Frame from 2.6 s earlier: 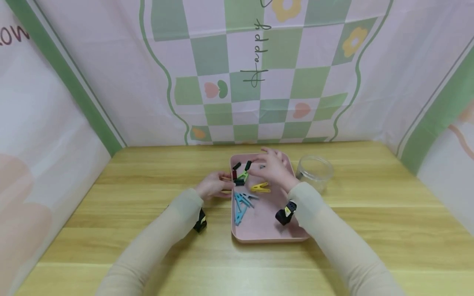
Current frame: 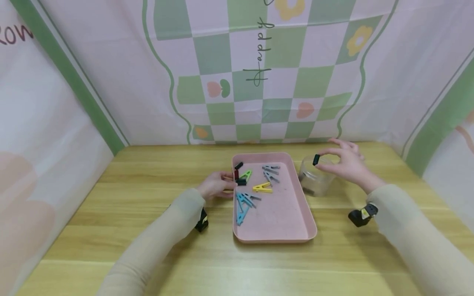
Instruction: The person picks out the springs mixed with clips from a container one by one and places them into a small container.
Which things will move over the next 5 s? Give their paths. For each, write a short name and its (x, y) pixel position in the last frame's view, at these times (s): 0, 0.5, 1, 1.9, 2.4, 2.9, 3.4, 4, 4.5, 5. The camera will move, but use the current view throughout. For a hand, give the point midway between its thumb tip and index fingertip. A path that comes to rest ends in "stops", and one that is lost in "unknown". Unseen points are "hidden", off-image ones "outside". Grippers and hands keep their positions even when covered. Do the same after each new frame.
right hand: (327, 162) (329, 162) (327, 162) (321, 161) (317, 160) (311, 160) (306, 159) (292, 163) (274, 169) (262, 175)

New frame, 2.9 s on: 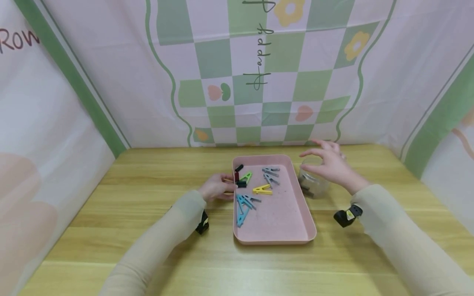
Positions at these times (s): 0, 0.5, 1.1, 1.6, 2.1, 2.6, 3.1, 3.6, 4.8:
right hand: (310, 162) (305, 162) (291, 165) (274, 171) (262, 177) (258, 180) (255, 185) stops

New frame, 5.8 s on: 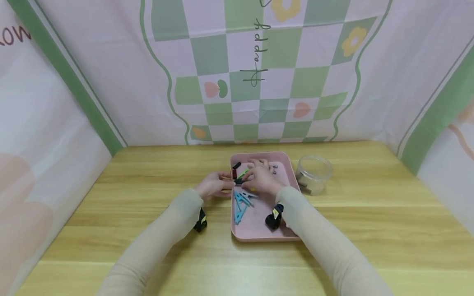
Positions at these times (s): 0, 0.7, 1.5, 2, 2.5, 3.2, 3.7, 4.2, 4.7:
black coil spring: (238, 181) (239, 181) (240, 173) (241, 168) (244, 163) (257, 155) (264, 155) (280, 157) (306, 155)
right hand: (251, 184) (252, 182) (253, 175) (255, 168) (258, 163) (271, 155) (279, 156) (295, 157) (321, 156)

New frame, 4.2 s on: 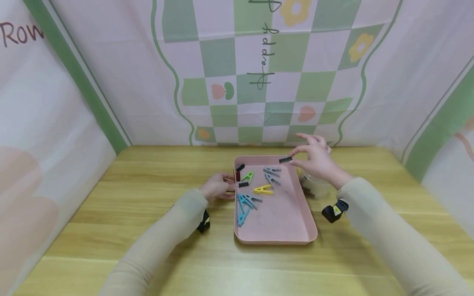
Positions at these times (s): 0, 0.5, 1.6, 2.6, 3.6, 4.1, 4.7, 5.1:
black coil spring: (285, 160) (311, 158) (319, 163) hidden hidden hidden hidden hidden
right hand: (300, 160) (326, 160) (333, 164) (329, 159) (323, 157) (316, 154) (300, 155) (288, 159)

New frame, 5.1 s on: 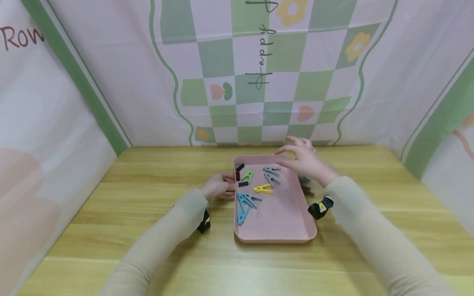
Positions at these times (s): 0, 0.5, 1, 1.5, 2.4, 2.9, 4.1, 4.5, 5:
right hand: (287, 158) (269, 164) (260, 174) (256, 182) (255, 185) (256, 185) (257, 184) (257, 183) (257, 180)

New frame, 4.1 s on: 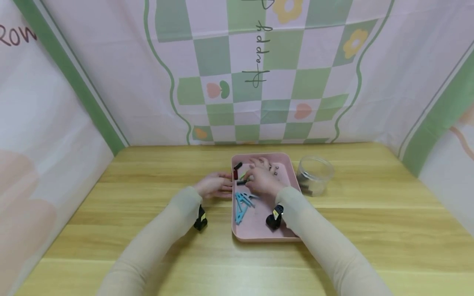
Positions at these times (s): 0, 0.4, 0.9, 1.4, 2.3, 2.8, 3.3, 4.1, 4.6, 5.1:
black coil spring: (241, 183) (242, 181) (242, 177) (242, 174) (246, 166) (251, 161) (257, 156) (277, 157) (297, 158) (310, 159)
right hand: (254, 183) (254, 182) (254, 179) (255, 177) (260, 166) (266, 160) (271, 158) (292, 158) (312, 158) (324, 160)

